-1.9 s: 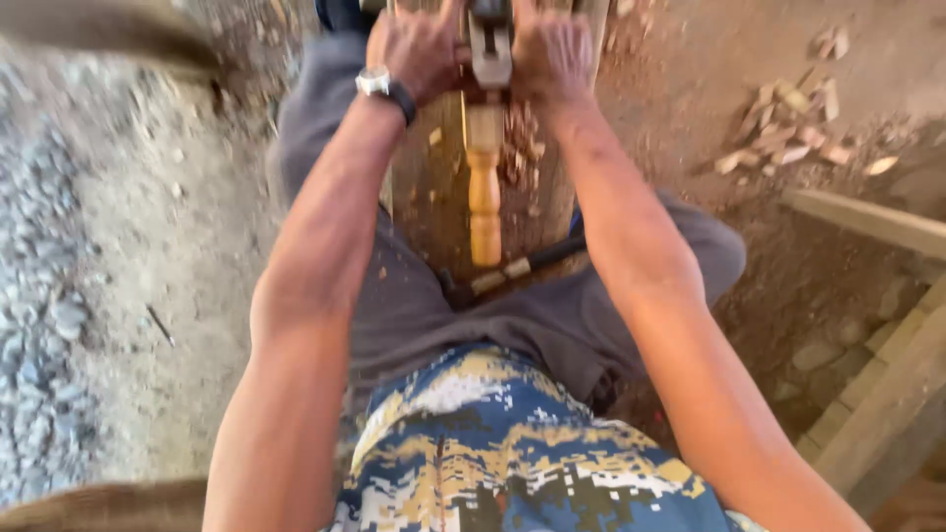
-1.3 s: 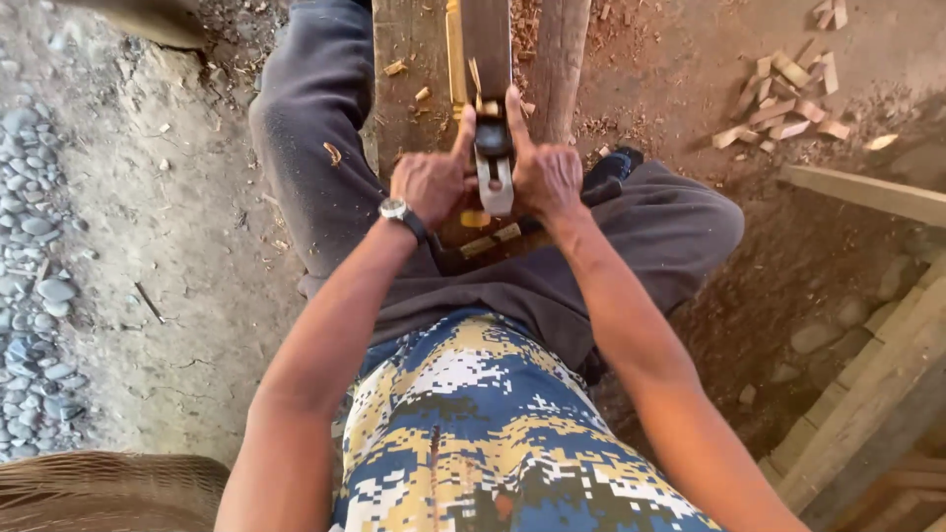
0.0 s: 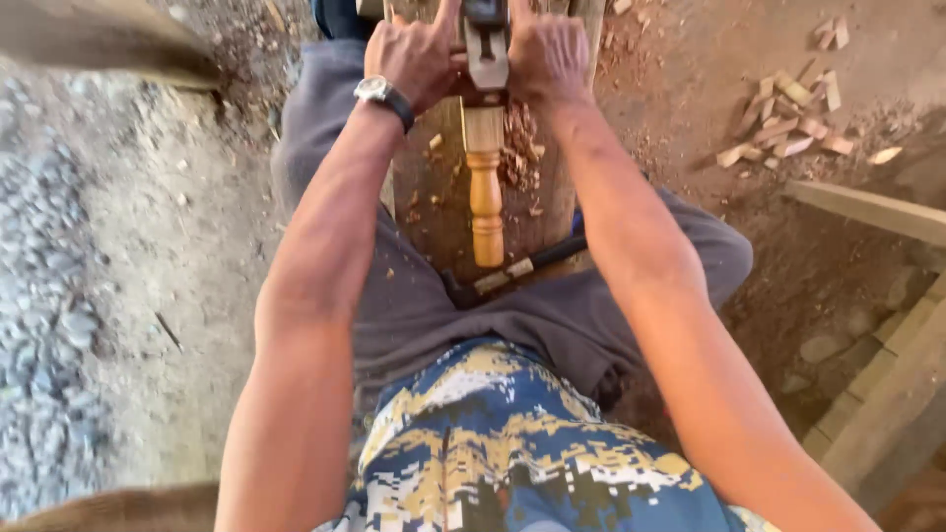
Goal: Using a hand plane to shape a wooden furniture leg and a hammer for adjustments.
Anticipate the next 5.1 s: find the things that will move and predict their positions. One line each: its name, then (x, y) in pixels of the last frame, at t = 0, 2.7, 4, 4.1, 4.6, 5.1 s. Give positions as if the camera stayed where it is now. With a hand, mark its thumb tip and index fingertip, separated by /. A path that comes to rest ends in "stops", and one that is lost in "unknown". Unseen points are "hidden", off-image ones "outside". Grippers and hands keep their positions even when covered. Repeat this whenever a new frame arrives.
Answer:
long wooden hand plane: (485, 18) (531, 109) stops
turned wooden furniture leg: (482, 133) (633, 175) (679, 264) (679, 261) (677, 255) (681, 244)
orange and white pen: hidden outside (661, 408) (651, 407) (653, 405) (688, 403)
left hand: (456, 68)/(449, 3) (554, 257)/(569, 194) (602, 365)/(577, 308) (602, 364)/(576, 307) (604, 357)/(577, 299) (583, 345)/(559, 288)
right hand: (502, 45)/outside outside (668, 368)/(673, 379) (655, 366)/(662, 378) (651, 365)/(659, 375) (685, 366)/(681, 378)

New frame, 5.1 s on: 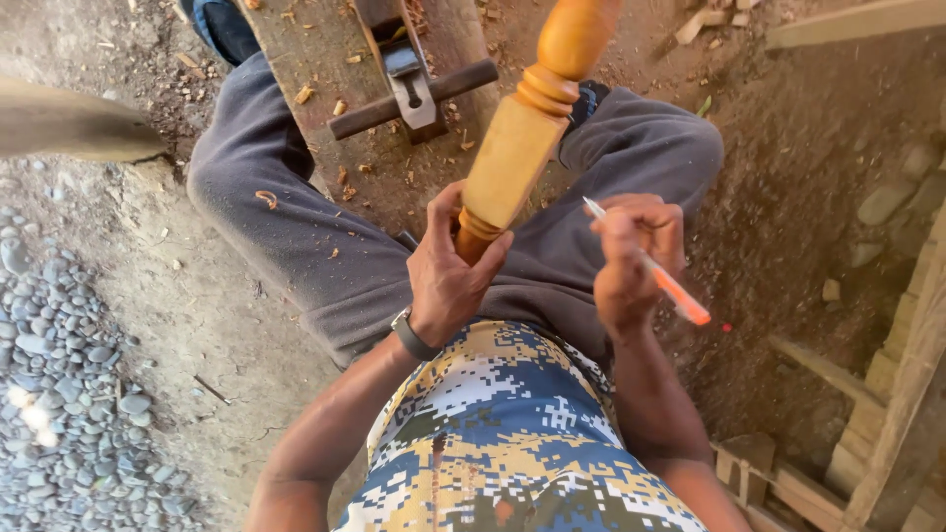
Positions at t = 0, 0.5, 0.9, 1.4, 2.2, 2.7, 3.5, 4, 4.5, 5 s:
long wooden hand plane: (387, 27) (387, 27) (387, 27) (370, 11) (735, 11) outside (615, 95) (626, 78) (506, 70) (344, 95)
turned wooden furniture leg: (554, 81) (454, 52) (174, 100) (212, 76) outside outside (424, 149) (417, 178) (313, 38) (313, 38)
orange and white pen: (646, 262) (539, 146) (434, 204) (452, 219) stops
left hand: (511, 237)/(462, 184) (455, 216)/(403, 165) (285, 229)/(210, 210) (306, 217)/(248, 192) (394, 113)/(344, 85) (404, 112)/(348, 88) (435, 134)/(401, 125) (406, 108)/(390, 128) (279, 123)/(246, 102) (425, 210)/(346, 118)
right hand: (610, 213)/(613, 229) (533, 162)/(547, 155) (436, 201)/(436, 192) (443, 141)/(406, 51) (603, 150)/(687, 84) (606, 152)/(681, 84) (594, 135)/(674, 83) (594, 138)/(678, 80) (513, 189)/(538, 123) (411, 150)/(393, 97)

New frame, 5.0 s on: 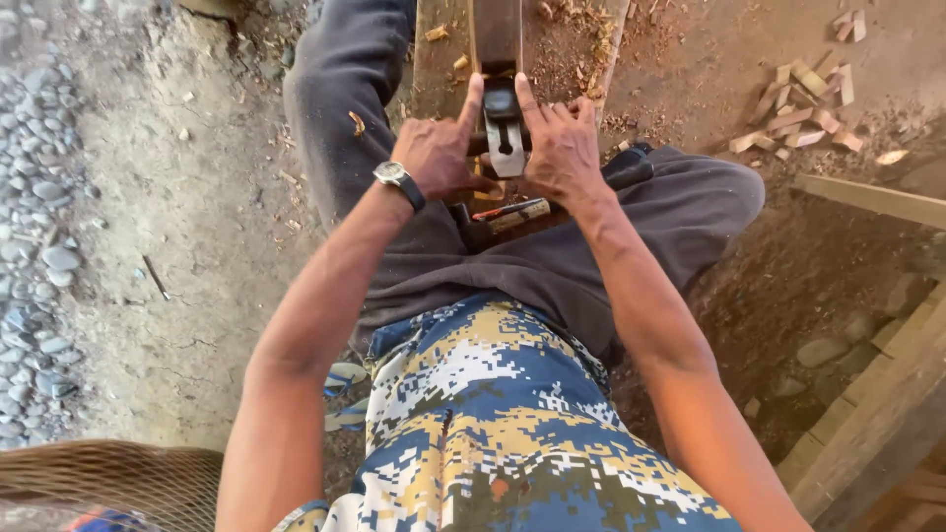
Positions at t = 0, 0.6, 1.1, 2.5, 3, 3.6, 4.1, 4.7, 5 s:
long wooden hand plane: (497, 52) outside (500, 15) outside (501, 57) outside outside outside (490, 34)
left hand: (500, 190)/(472, 73) (485, 35)/outside (477, 106)/(474, 21) (478, 105)/(487, 18) (485, 153)/(477, 82) (471, 61)/outside (465, 54)/outside (476, 1)/outside (473, 142)/(465, 61)
right hand: (514, 131)/(525, 75) (470, 30)/outside (483, 91)/(532, 10) (539, 81)/(532, 6) (505, 136)/(534, 71) (493, 59)/outside (499, 53)/outside outside (474, 129)/(526, 52)

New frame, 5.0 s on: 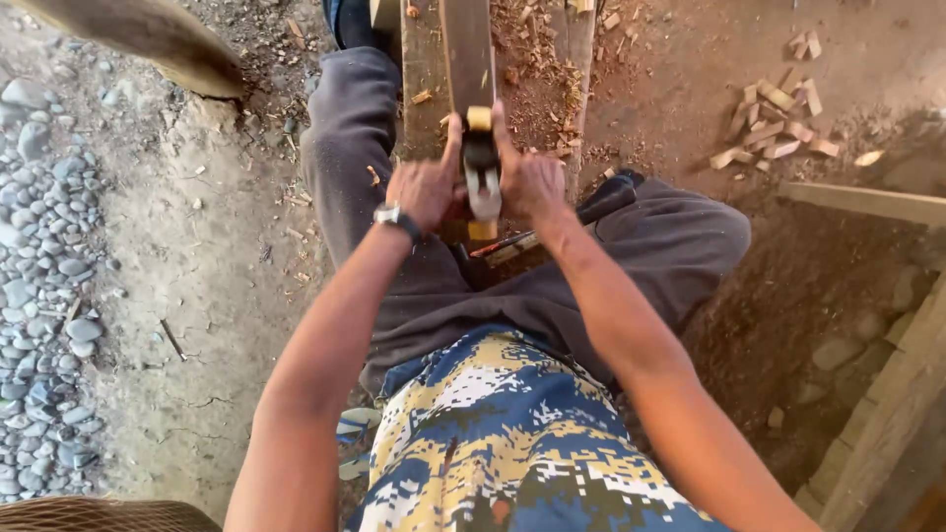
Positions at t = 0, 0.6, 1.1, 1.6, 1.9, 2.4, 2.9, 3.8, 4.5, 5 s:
long wooden hand plane: (473, 92) (473, 38) (477, 44) outside outside (500, 111) (487, 33) (467, 68) outside (411, 197)
left hand: (467, 186)/(453, 116) (451, 108)/(447, 47) (457, 107)/(452, 45) (458, 22)/outside (459, 70)/outside (485, 225)/(483, 156) (458, 107)/(463, 50) (460, 182)/(448, 111) (493, 42)/outside (462, 268)/(430, 229)
right hand: (467, 175)/(507, 104) (464, 104)/(504, 34) (491, 91)/(506, 34) (495, 16)/outside (510, 39)/outside (535, 196)/(522, 139) (478, 104)/(516, 42) (488, 153)/(495, 95) outside (477, 275)/(463, 257)

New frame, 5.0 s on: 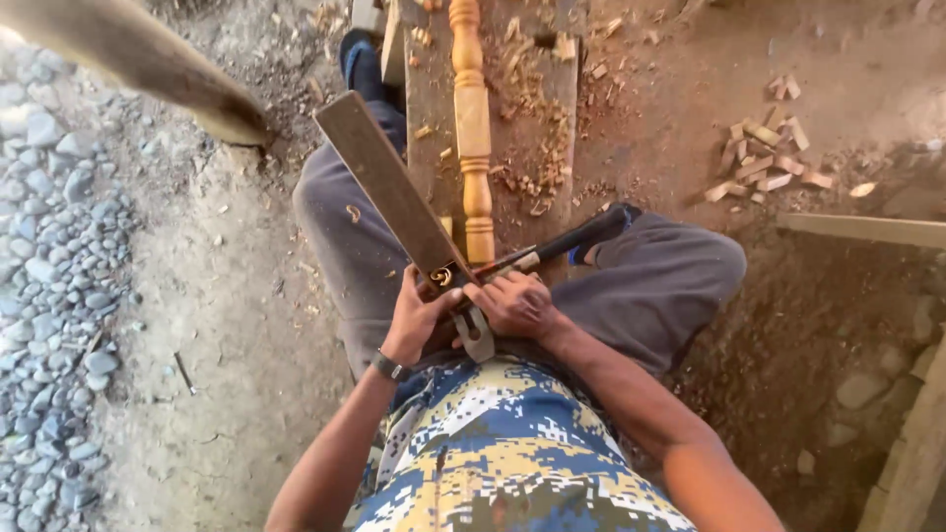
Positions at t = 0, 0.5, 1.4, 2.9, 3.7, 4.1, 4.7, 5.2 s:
long wooden hand plane: (414, 229) (352, 306) (401, 258) (318, 188) (321, 175) (312, 163) (464, 113) (471, 134)
claw hammer with black grip: (542, 253) (541, 264) (569, 308) (546, 283) (545, 330) (556, 307) (528, 272) (528, 272)
left hand: (462, 295)/(433, 260) (416, 275)/(380, 235) (313, 179)/(297, 152) (376, 217)/(357, 203) (374, 200)/(362, 192) (376, 202)/(357, 186) (467, 121)/(464, 131) (461, 215)/(447, 154)
right hand: (474, 298)/(461, 283) (521, 281)/(524, 263) (530, 298)/(524, 285) (547, 279)/(543, 312) (539, 325)/(540, 321) (533, 310)/(549, 300) (478, 243)/(505, 177) (461, 209)/(501, 145)

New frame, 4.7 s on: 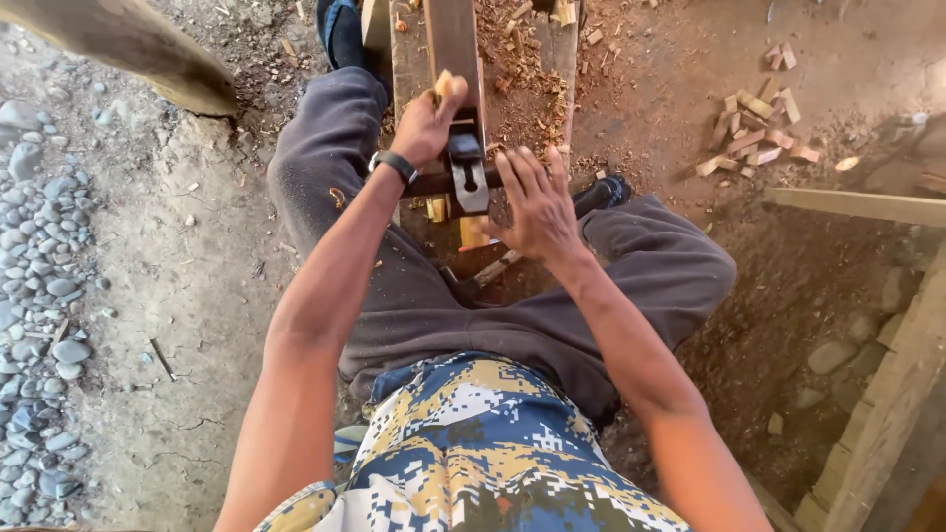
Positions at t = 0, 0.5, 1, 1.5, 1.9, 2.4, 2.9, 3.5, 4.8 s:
long wooden hand plane: (457, 81) (465, 105) (461, 15) (464, 52) (461, 79) (472, 53) (476, 65) (465, 2) (560, 12)
left hand: (461, 91)/(457, 101) (455, 192)/(440, 127) (447, 74)/(437, 22) (452, 124)/(442, 63) (451, 164)/(440, 97) (463, 129)/(450, 63) (459, 127)/(455, 71) (448, 77)/(443, 23) (457, 145)/(426, 126)
right hand: (474, 224)/(502, 153) (455, 187)/(498, 118) (447, 83)/(491, 5) (450, 133)/(494, 55) (470, 134)/(493, 85) (467, 116)/(500, 52) (466, 122)/(504, 55) (469, 70)/(498, 16) (535, 120)/(580, 41)

